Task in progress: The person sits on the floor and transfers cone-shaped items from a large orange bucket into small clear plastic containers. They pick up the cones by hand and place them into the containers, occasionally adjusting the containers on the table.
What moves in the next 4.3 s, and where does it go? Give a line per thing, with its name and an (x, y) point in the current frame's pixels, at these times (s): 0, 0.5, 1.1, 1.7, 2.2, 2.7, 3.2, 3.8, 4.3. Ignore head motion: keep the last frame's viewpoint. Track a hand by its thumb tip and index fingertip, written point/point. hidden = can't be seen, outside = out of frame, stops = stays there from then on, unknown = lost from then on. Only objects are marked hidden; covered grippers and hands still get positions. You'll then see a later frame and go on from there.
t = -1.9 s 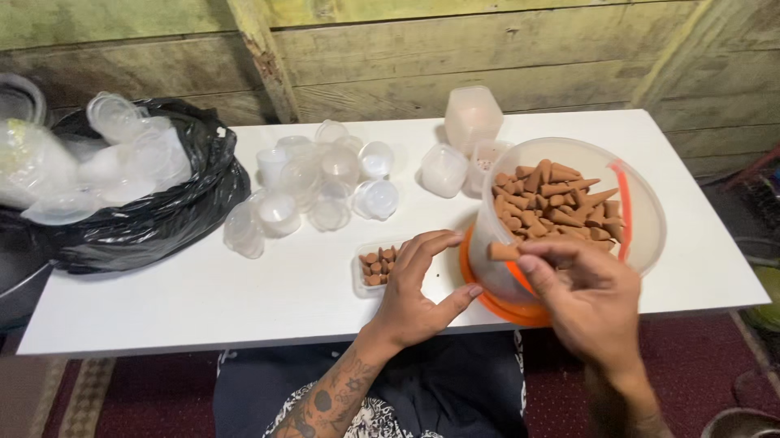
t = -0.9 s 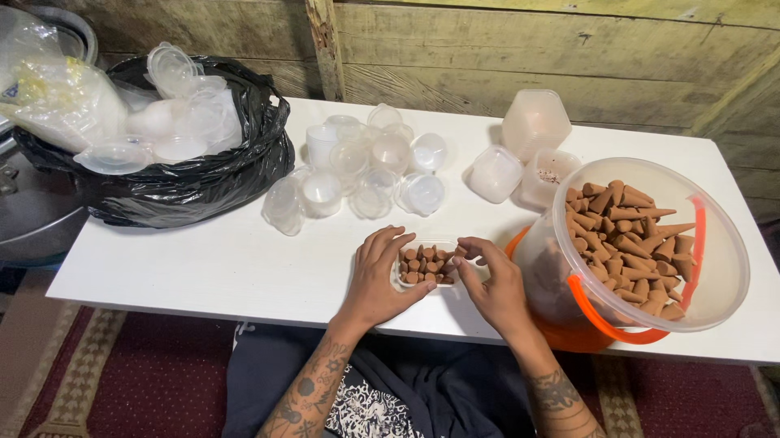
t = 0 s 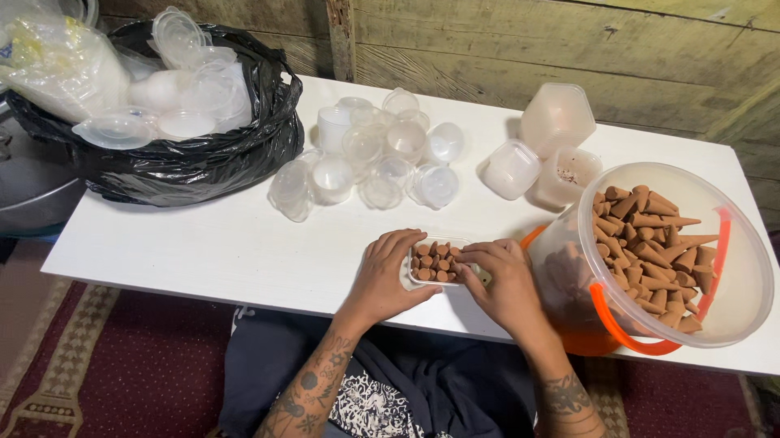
small clear rectangular container of cones: (439, 262) (440, 262) (439, 261) (438, 262) (442, 262) (441, 263) (441, 262) (476, 273) (476, 273)
left hand: (437, 293)/(426, 236) (432, 289)/(424, 235) (430, 287)/(423, 234) (431, 287)/(422, 234) (432, 285)/(423, 233) (431, 291)/(428, 245) (433, 286)/(428, 251) (436, 290)/(428, 239) (508, 288)/(504, 264)
right hand: (460, 267)/(457, 261) (463, 275)/(474, 250) (444, 287)/(457, 263) (440, 287)/(454, 266) (440, 288)/(454, 266) (435, 288)/(456, 253) (434, 292)/(457, 257) (451, 307)/(471, 265) (582, 397)/(578, 363)

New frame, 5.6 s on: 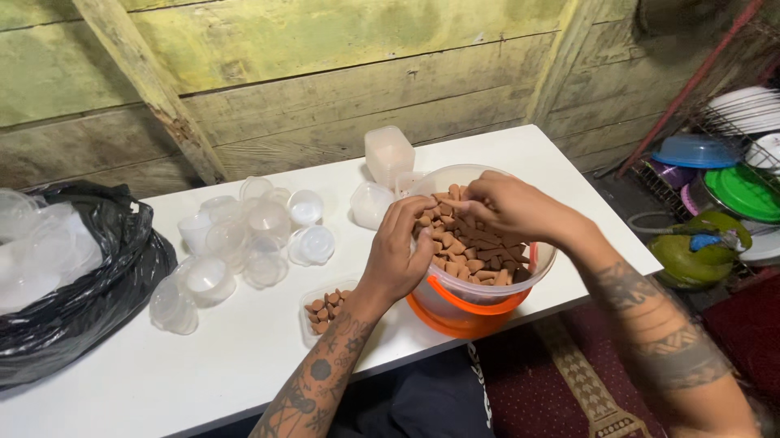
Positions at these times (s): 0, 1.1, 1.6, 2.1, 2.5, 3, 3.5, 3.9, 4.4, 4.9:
brown incense cone: hidden hidden hidden hidden hidden (400, 309) (330, 310) (337, 306) (342, 310) (343, 310)
left hand: (422, 231)/(436, 205) (416, 233)/(439, 211) (418, 235)/(440, 213) (417, 235)/(440, 215) (418, 236)/(442, 217) (365, 280)/(364, 258) (333, 328)/(324, 305) (336, 319)/(330, 302) (346, 325)/(348, 309) (344, 328)/(346, 313)
right hand: (465, 204)/(466, 208) (463, 210)/(454, 207) (485, 217)/(481, 214) (486, 229)/(484, 224) (483, 222)/(486, 213) (406, 303)/(413, 298) (341, 306)/(343, 301) (352, 301)/(349, 296) (375, 292)/(369, 283) (374, 296)/(369, 288)

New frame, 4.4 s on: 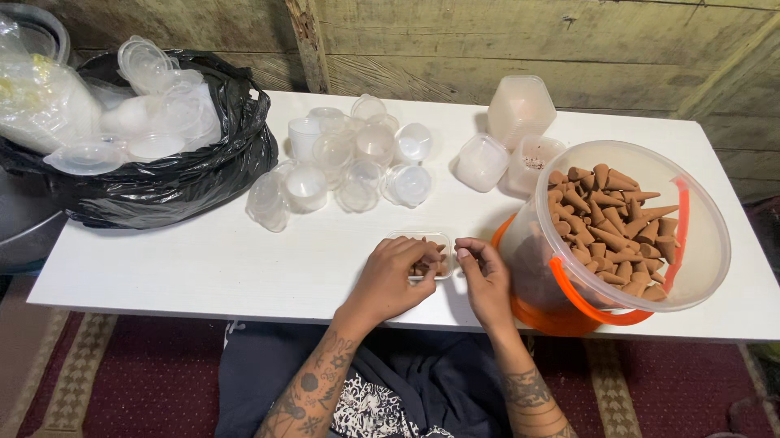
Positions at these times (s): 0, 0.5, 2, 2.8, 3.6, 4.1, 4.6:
left hand: (432, 273)/(439, 259) (428, 275)/(434, 261) (414, 288)/(395, 228) stops
right hand: (463, 250)/(459, 239) (459, 253)/(455, 244) (439, 297)/(455, 263) (430, 295)/(437, 276) (427, 299)/(448, 266) (425, 303)/(448, 263) (465, 276)/(485, 246)

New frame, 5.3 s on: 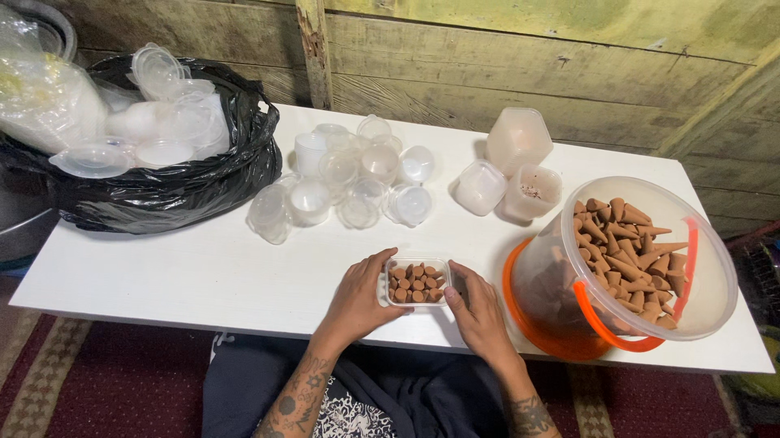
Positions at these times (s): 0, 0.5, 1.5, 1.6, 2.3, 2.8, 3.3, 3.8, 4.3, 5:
small clear rectangular container of cones: (417, 282) (419, 282) (416, 260) (412, 268) (414, 270) (417, 269) stops
left hand: (408, 312)/(396, 252) (412, 312)/(394, 248) (394, 298)/(390, 249) (395, 297)/(393, 247) (406, 304)/(403, 277) (403, 294)/(405, 282) (395, 292)/(388, 247) (394, 290)/(385, 243) stops
right hand: (449, 291)/(451, 265) (417, 310)/(443, 252) (451, 260)/(438, 203) (431, 260)/(414, 235) (446, 281)/(451, 249) (425, 287)/(434, 265) (440, 264)/(432, 259) (463, 173)/(469, 145) (512, 146)/(514, 142) (518, 135)/(516, 133)

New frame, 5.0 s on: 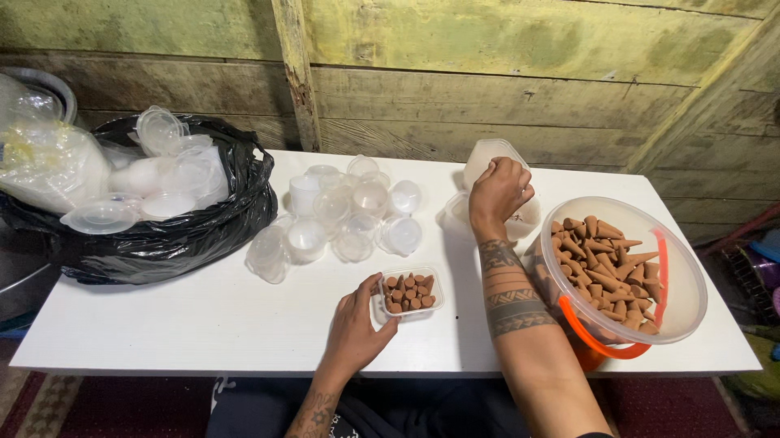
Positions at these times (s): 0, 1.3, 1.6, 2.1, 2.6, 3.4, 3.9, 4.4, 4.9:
upside-down frosted square container: (457, 215) hidden (451, 213) (454, 210) (447, 212) (448, 217) (441, 213) stops
stack of open frosted containers with crumbs: (524, 218) (524, 218) (524, 218) (524, 218) (524, 218) (498, 210) (485, 214) stops
left hand: (394, 320)/(380, 274) (392, 319)/(380, 274) (392, 318)/(380, 274) (394, 318)/(380, 274) (393, 318)/(381, 274) (394, 319)/(381, 275) (394, 319)/(380, 274) (387, 310)/(374, 297) (379, 301)/(383, 281)
right hand: (495, 166)/(493, 163) (456, 183)/(478, 163) (452, 216)/(465, 199) (444, 228)/(446, 217) (443, 232)/(442, 221) (482, 227)/(484, 203) (439, 236)/(435, 219) (436, 251)/(433, 245) (423, 292)/(427, 276)

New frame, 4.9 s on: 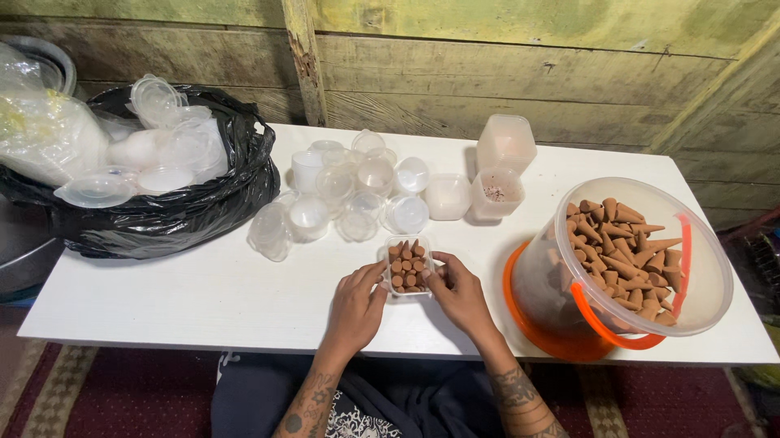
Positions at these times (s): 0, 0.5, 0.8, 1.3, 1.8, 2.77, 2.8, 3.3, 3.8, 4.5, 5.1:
small clear rectangular container of cones: (408, 266) (407, 265) (407, 266) (407, 265) (408, 264) (407, 267) (407, 267) (410, 270) (412, 268) (420, 275) (353, 285)
left hand: (381, 282)/(387, 262) (410, 303)/(394, 264) (409, 303)/(395, 266) (409, 307)/(396, 265) (407, 306)/(397, 275) (413, 304)/(381, 234) (413, 304)/(381, 234) (405, 308)/(383, 236) (408, 308)/(385, 237) (418, 313)/(396, 243) (379, 323)/(330, 262)
right hand: (428, 274)/(433, 257) (430, 273)/(439, 251) (427, 275)/(438, 251) (410, 287)/(419, 266) (410, 286)/(418, 268) (410, 290)/(434, 250) (409, 292)/(434, 250) (401, 304)/(435, 239) (415, 303)/(436, 250) (440, 321)/(455, 279) (381, 332)/(382, 286)

